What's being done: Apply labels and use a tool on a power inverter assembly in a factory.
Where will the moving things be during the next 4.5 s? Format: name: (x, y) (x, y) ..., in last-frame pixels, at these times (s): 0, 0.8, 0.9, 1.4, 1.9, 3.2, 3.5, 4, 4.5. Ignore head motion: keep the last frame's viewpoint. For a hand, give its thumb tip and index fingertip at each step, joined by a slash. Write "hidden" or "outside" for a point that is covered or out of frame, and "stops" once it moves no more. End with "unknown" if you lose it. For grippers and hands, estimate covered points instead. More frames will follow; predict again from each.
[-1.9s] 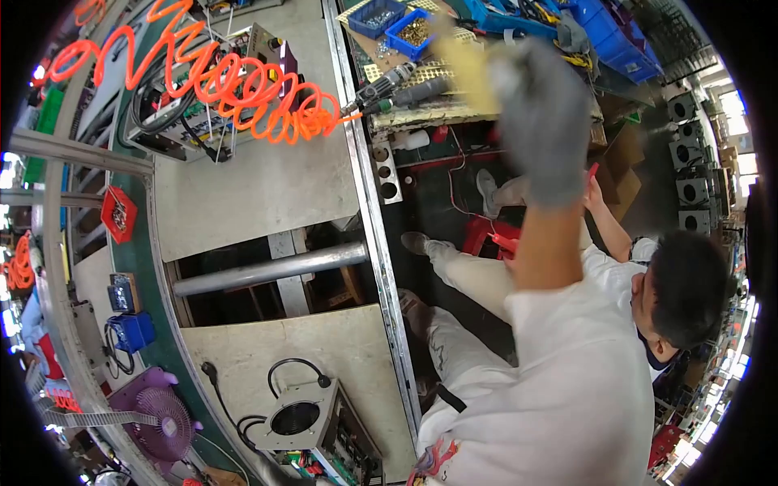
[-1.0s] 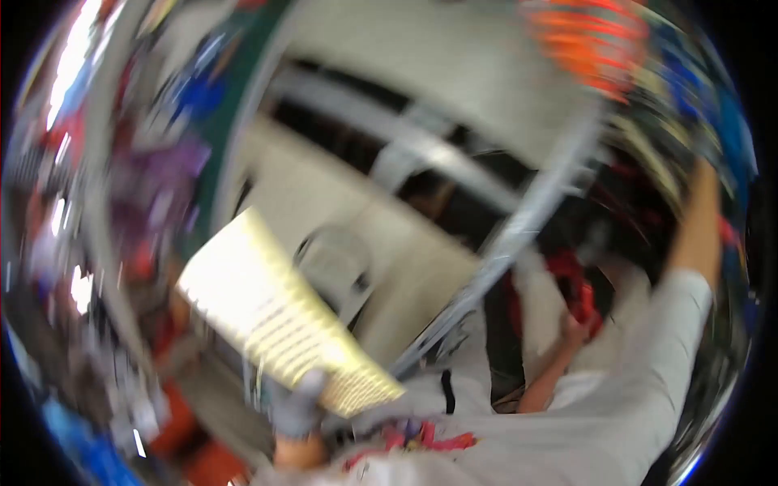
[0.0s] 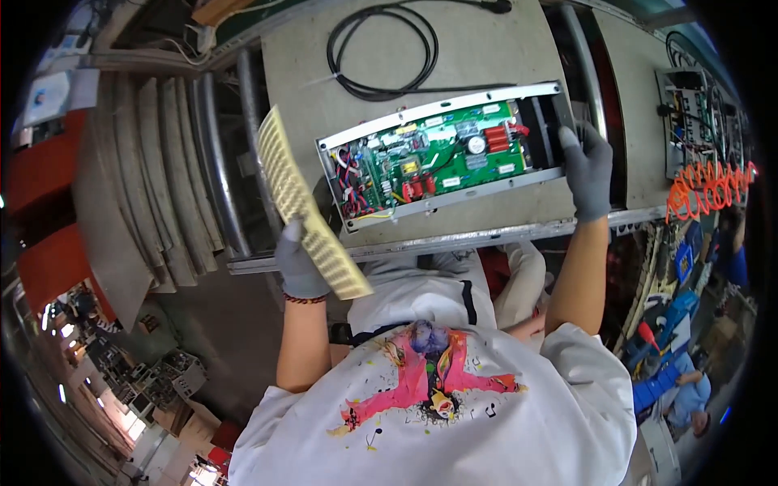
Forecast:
yellow sheet of round stickers: (304, 213) (317, 236) (302, 240) (305, 259) (328, 315) (327, 307) (317, 309) (318, 291) (321, 297)
open inverter with green circuit board and power cord: (444, 154) (406, 162) stops
metal tweezers: hidden (432, 259) (424, 270) (381, 324) (376, 324) hidden (408, 316) (394, 331) (390, 313)
left hand: (288, 219)/(305, 192) (317, 301)/(301, 229) (334, 321)/(266, 244) (333, 294)/(324, 271) (327, 316)/(331, 294) (317, 316)/(319, 300) (335, 316)/(302, 271) (332, 317)/(316, 286) (340, 321)/(320, 282)
right hand: (563, 129)/(559, 126) (387, 276)/(374, 265) (374, 283)/(367, 271) (362, 299)/(347, 282) (359, 324)/(365, 309) (367, 350)/(342, 295) (363, 309)/(350, 292) (356, 320)/(345, 301) (361, 313)/(358, 304)

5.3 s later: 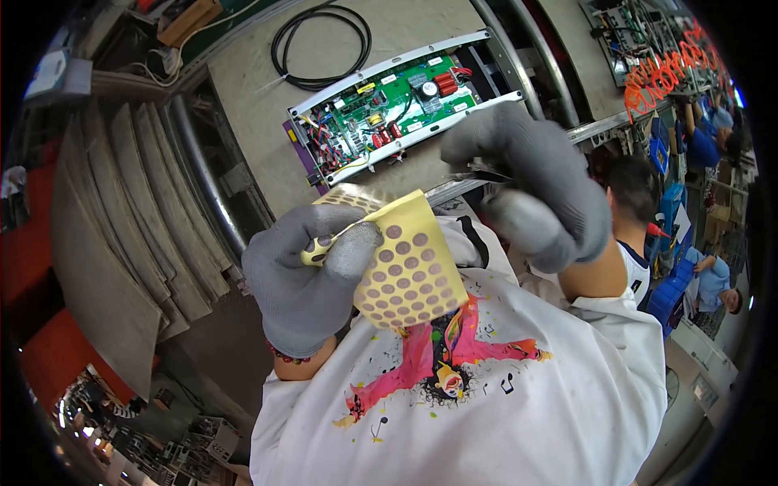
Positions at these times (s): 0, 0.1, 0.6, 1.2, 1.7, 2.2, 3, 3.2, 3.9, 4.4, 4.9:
yellow sheet of round stickers: (391, 237) (394, 239) (399, 249) (402, 253) (388, 257) (379, 242) (363, 233) (365, 231) (367, 226) (366, 230) (371, 234)
metal tweezers: (484, 177) (457, 189) (416, 221) (408, 228) (419, 237) (415, 218) (397, 217) (397, 214) (404, 204) (401, 218) (404, 224)
left hand: (366, 228)/(359, 217) (372, 236)/(364, 225) (381, 248)/(374, 232) (387, 252)/(381, 232) (396, 269)/(396, 243) (386, 261)/(373, 203) (374, 250)/(359, 204) (377, 249)/(364, 202) (381, 248)/(366, 195) (381, 254)/(367, 202) (389, 260)/(375, 207)
right hand: (488, 205)/(459, 157) (497, 205)/(470, 164) (471, 219)/(438, 181) (475, 225)/(443, 185) (473, 236)/(446, 201) (447, 225)/(437, 194) (431, 216)/(414, 185) (429, 215)/(414, 186) (433, 207)/(422, 179) (432, 217)/(417, 192) (438, 219)/(423, 197)

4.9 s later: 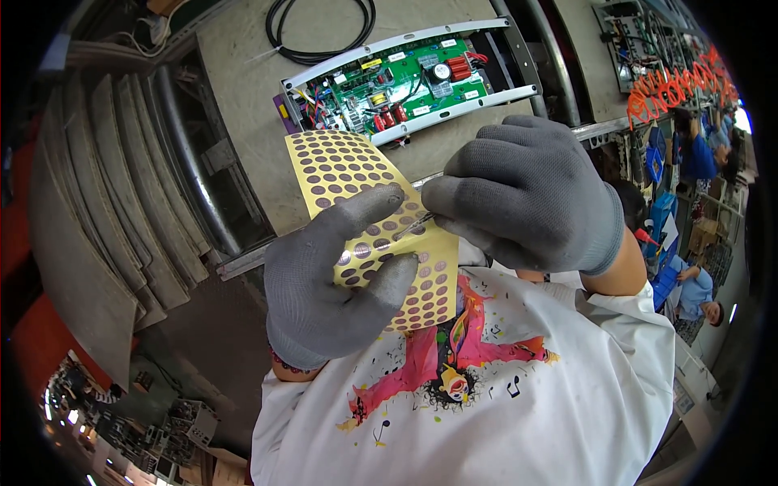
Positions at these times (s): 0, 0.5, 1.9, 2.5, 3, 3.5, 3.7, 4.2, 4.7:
yellow sheet of round stickers: (382, 231) (384, 233) (297, 207) (306, 190) (309, 189) (311, 179) (301, 176) (440, 148) (537, 85)
metal tweezers: (421, 221) (434, 220) (366, 156) (363, 154) (356, 150) (444, 171) (434, 189) hidden hidden
left hand: (400, 261)/(388, 199) (396, 263)/(384, 201) (316, 203)/(303, 198) (342, 185)/(313, 182) (346, 184)/(316, 178) (348, 153)/(313, 176) (338, 173)/(300, 177) (390, 236)/(402, 218) (330, 144)/(309, 107)
right hand: (458, 218)/(446, 193) (458, 226)/(452, 193) (400, 153)/(377, 137) (400, 156)/(374, 137) (389, 159)/(390, 152) (428, 173)/(416, 146) (429, 187)/(420, 165) (461, 184)/(442, 167) (552, 100)/(531, 87)

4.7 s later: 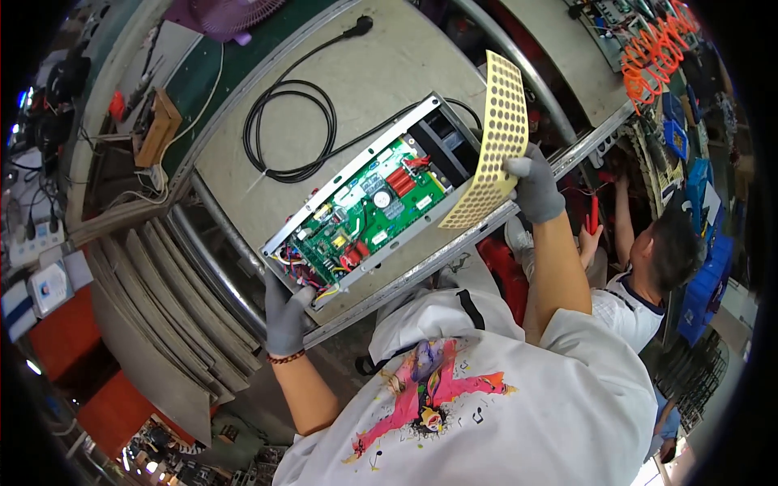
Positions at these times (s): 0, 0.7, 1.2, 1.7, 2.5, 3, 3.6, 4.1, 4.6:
yellow sheet of round stickers: (498, 146) (515, 137) (478, 143) (527, 108) (674, 99) (695, 152) (680, 163) stops
open inverter with green circuit board and power cord: (371, 204) (378, 252) (354, 269) (441, 168) (380, 187) (385, 177) stops
left hand: (308, 289)/(288, 250) (263, 290)/(255, 286) (246, 287)/(253, 283) (496, 176)/(450, 123) (454, 152)/(432, 119) (480, 137)/(457, 131) (486, 149)/(451, 139) (513, 148)/(485, 134) (505, 147)/(478, 129)
right hand: (514, 164)/(493, 148) (527, 162)/(502, 144) (500, 168)/(483, 167) (542, 155)/(525, 146) (681, 116)/(684, 117) (700, 172)/(701, 174) (678, 187)/(677, 194) (681, 204)/(685, 207) (688, 207)/(688, 211)

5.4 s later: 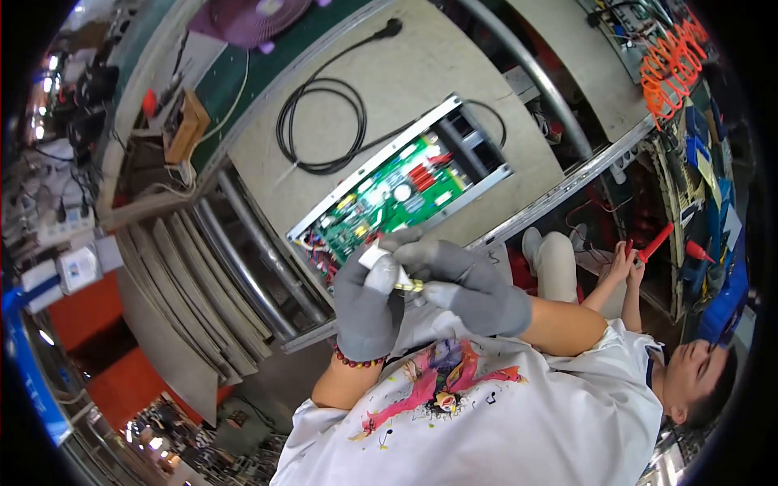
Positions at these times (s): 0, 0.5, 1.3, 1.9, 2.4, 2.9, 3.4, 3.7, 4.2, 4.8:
open inverter with green circuit board and power cord: (395, 194) (448, 177) (380, 175) (344, 188) (337, 217) stops
metal tweezers: hidden hidden hidden hidden hidden hidden hidden (380, 423) (369, 443) (353, 437)
white label backing strip: (387, 265) (348, 306) (279, 224) (252, 193) (357, 360) (419, 392) (379, 385) (356, 402) (352, 418) (348, 425)
left hand: (388, 263)/(403, 235) (355, 311)/(353, 301) (286, 224)/(284, 216) (241, 190)/(248, 178) (336, 345)/(344, 334) (416, 398)/(426, 380) (377, 384)/(384, 379) (351, 404)/(360, 395) (347, 420)/(354, 412) (343, 426)/(351, 420)
right hand: (439, 291)/(404, 247) (522, 96)/(522, 92) (488, 199)/(494, 153) (432, 228)/(435, 218) (466, 343)/(461, 317) (435, 410)/(437, 400) (400, 404)/(400, 391) (390, 432)/(383, 416) (376, 445)/(370, 442) (358, 438)/(358, 435)

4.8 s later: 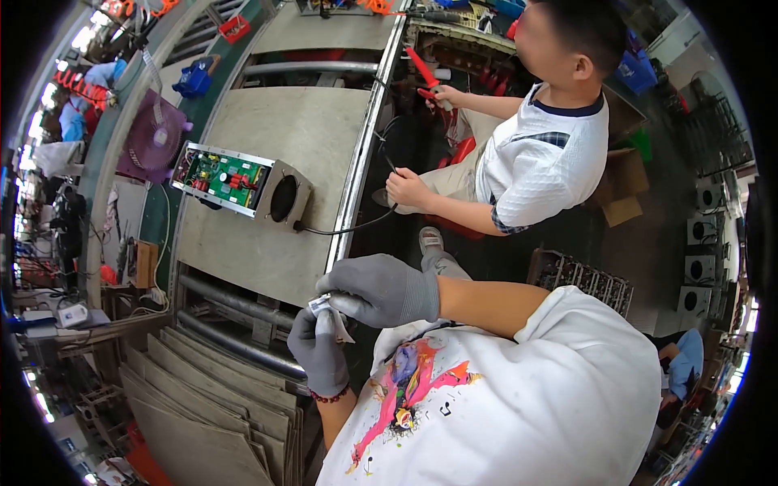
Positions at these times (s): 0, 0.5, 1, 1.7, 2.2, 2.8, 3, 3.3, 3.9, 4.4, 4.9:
metal tweezers: (328, 300) (325, 313) (335, 320) (343, 335) (344, 341) (341, 338) (339, 339) (336, 336) (340, 329) (334, 317) (331, 282)
white label backing strip: (331, 313) (328, 323) (330, 326) (330, 340) (341, 343) (346, 346) (345, 345) (343, 342) (342, 334) (333, 331) (311, 357)
small barcode label: (320, 304) (319, 314) (322, 319) (328, 338) (333, 338) (337, 339) (334, 338) (333, 335) (336, 331) (334, 321) (324, 286)
left hand: (324, 315)/(331, 307) (320, 321)/(323, 307) (326, 331)/(330, 316) (335, 345)/(337, 335) (339, 350)/(337, 336) (343, 352)/(340, 340) (342, 349)/(341, 339) (339, 346)/(339, 338) (342, 340)/(341, 334) (335, 337)/(332, 324) (312, 366)/(320, 348)
right hand: (338, 303)/(326, 288) (345, 319)/(330, 303) (344, 331)/(330, 313) (353, 332)/(335, 330) (369, 336)/(342, 325) (380, 328)/(342, 323) (376, 328)/(343, 323) (366, 329)/(336, 318) (371, 322)/(348, 315) (357, 315)/(343, 307) (352, 292)/(338, 281)

